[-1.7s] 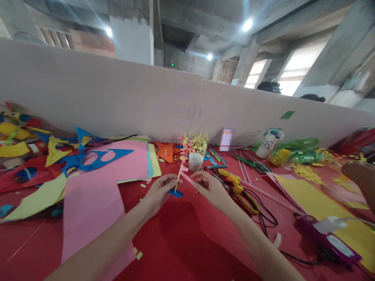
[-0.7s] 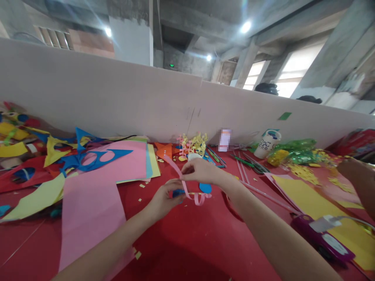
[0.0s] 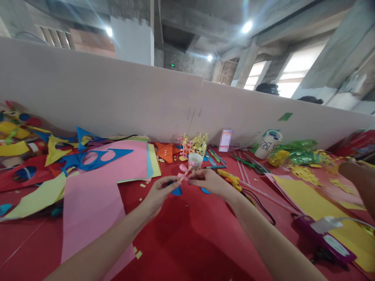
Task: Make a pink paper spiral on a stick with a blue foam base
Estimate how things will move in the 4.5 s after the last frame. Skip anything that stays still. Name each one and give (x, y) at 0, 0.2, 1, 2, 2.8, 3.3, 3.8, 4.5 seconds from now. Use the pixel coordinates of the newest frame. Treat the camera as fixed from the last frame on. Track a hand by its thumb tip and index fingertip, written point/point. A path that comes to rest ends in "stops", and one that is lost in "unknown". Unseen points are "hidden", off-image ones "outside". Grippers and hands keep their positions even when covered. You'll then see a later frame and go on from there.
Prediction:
wooden stick with blue foam base: (181, 180) (181, 180) (182, 181) (184, 180) (185, 181) (181, 178) (176, 175) (175, 174)
pink paper strip: (184, 171) (184, 171) (182, 173) (181, 173) (182, 174) (182, 175) (177, 171) (174, 170)
yellow hot glue gun: (231, 179) (231, 179) (231, 179) (231, 179) (231, 179) (232, 179) (232, 163) (203, 177)
left hand: (181, 183)/(180, 180) (181, 183)/(180, 180) (183, 184)/(182, 178) (185, 186)/(185, 185) (186, 188)/(184, 186) (183, 184)/(181, 183) (178, 180)/(175, 178) (177, 180)/(175, 176)
right hand: (189, 182)/(186, 182) (187, 179)/(186, 179) (186, 180)/(184, 179) (186, 180)/(185, 181) (189, 180)/(187, 181) (231, 179)/(239, 184) (227, 173)/(230, 173) (197, 186)/(194, 180)

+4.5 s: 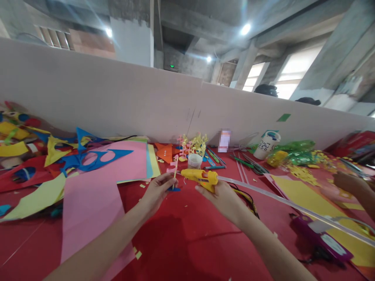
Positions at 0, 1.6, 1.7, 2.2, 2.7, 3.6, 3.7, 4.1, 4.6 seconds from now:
wooden stick with blue foam base: (175, 175) (175, 175) (175, 175) (175, 176) (176, 177) (186, 187) stops
pink paper strip: (173, 170) (174, 170) (175, 171) (176, 171) (177, 173) (185, 180) stops
yellow hot glue gun: (203, 177) (200, 177) (205, 174) (223, 166) (228, 180) (232, 178) stops
left hand: (177, 180)/(175, 176) (177, 180)/(175, 177) (176, 180)/(174, 176) (175, 180)/(174, 178) (177, 182)/(175, 181) (188, 193)/(184, 189) (188, 194)/(185, 190) (189, 192)/(185, 187) (181, 183)/(179, 180)
right hand: (197, 186)/(193, 180) (197, 185)/(193, 182) (200, 183)/(198, 182) (216, 173)/(216, 174) (230, 175)/(235, 179) (187, 190)/(186, 191) (187, 191)/(187, 192) (189, 190)/(190, 192) (188, 191)/(189, 194)

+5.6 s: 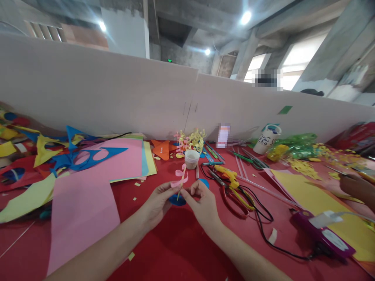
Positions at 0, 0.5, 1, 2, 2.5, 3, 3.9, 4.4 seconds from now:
wooden stick with blue foam base: (181, 185) (180, 188) (182, 189) (183, 189) (176, 182) (181, 190) (191, 200) (184, 185)
pink paper strip: (181, 179) (183, 180) (183, 180) (185, 184) (181, 177) (181, 198) (200, 195) (185, 177)
left hand: (181, 186)/(181, 186) (183, 188)/(183, 184) (184, 190)/(182, 189) (185, 191)/(185, 187) (178, 184)/(177, 185) (177, 192)/(182, 191) (189, 202)/(191, 202) (184, 191)/(185, 193)
right hand: (184, 189)/(193, 195) (186, 186)/(185, 185) (186, 187)/(185, 188) (184, 188)/(186, 187) (192, 183)/(190, 182) (183, 200)/(177, 200) (191, 193)/(189, 190) (199, 176)/(204, 169)

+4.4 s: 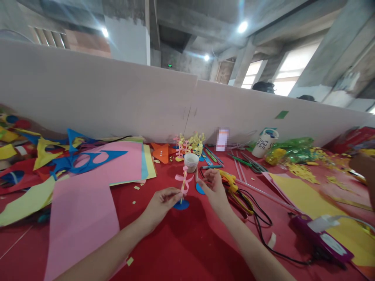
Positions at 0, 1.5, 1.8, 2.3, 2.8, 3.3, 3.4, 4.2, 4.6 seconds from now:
wooden stick with blue foam base: (183, 189) (179, 184) (179, 185) (176, 183) (184, 201) (197, 210) (196, 203) (179, 185) (179, 183)
pink paper strip: (185, 180) (177, 177) (183, 179) (179, 180) (194, 205) (199, 211) (200, 207) (183, 181) (182, 180)
left hand: (184, 195)/(184, 197) (180, 191)/(183, 191) (180, 191)/(183, 193) (175, 190)/(175, 190) (178, 203)/(185, 205) (185, 204)/(192, 205) (187, 203)/(193, 204) (180, 191)/(181, 190) (180, 190)/(182, 192)
right hand: (198, 180)/(203, 172) (193, 190)/(188, 181) (196, 185)/(197, 178) (195, 197)/(182, 197) (183, 203)/(180, 205) (191, 194)/(194, 192) (192, 192)/(196, 184) (189, 193)/(190, 193) (192, 189)/(193, 189)

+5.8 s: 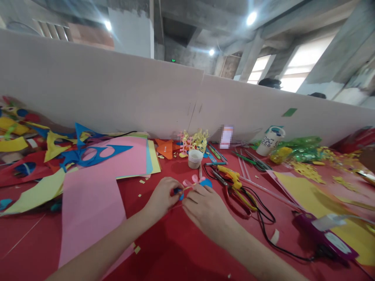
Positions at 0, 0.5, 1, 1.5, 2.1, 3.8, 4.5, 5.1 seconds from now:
wooden stick with blue foam base: (186, 188) (194, 200) (191, 184) (189, 185) (185, 181) (180, 178) (182, 177) (172, 169)
pink paper strip: (191, 183) (193, 194) (195, 177) (193, 179) (187, 174) (183, 175) (184, 174) (173, 163)
yellow hot glue gun: (233, 176) (233, 176) (233, 176) (233, 176) (233, 176) (233, 176) (237, 164) (200, 177)
left hand: (182, 194)/(186, 194) (185, 196)/(193, 200) (189, 193)/(188, 193) (188, 193)/(186, 192) (187, 189)/(182, 180) (182, 184)/(180, 182) (183, 185)/(181, 183) (175, 176)/(173, 173)
right hand: (186, 204)/(185, 207) (188, 185)/(190, 186) (192, 182)/(190, 181) (190, 186)/(188, 183) (190, 184)/(202, 180) (203, 173)/(205, 178) (235, 171)/(236, 176) (198, 187)/(195, 184)

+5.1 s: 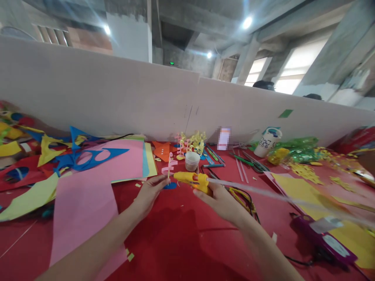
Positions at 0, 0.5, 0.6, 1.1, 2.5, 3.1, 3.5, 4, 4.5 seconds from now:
wooden stick with blue foam base: (169, 173) (171, 174) (172, 175) (172, 175) (169, 172) (168, 171) (172, 174) (177, 179) (182, 185)
pink paper strip: (169, 166) (171, 168) (172, 169) (173, 170) (169, 168) (169, 168) (174, 173) (179, 175) (185, 181)
yellow hot glue gun: (196, 180) (195, 180) (195, 180) (195, 180) (218, 165) (231, 166) (232, 172) (234, 180) (234, 180)
left hand: (171, 179)/(169, 176) (172, 181)/(172, 178) (172, 182)/(172, 179) (173, 182)/(173, 180) (170, 180)/(168, 177) (170, 178)/(168, 178) (175, 183)/(171, 185) (179, 187)/(175, 185) (184, 193)/(181, 193)
right hand: (194, 191)/(192, 187) (192, 190)/(191, 188) (192, 190)/(191, 190) (193, 190)/(190, 185) (214, 173)/(214, 179) (227, 169)/(227, 175) (228, 174)/(231, 182) (205, 180)/(205, 180) (185, 190)/(185, 190)

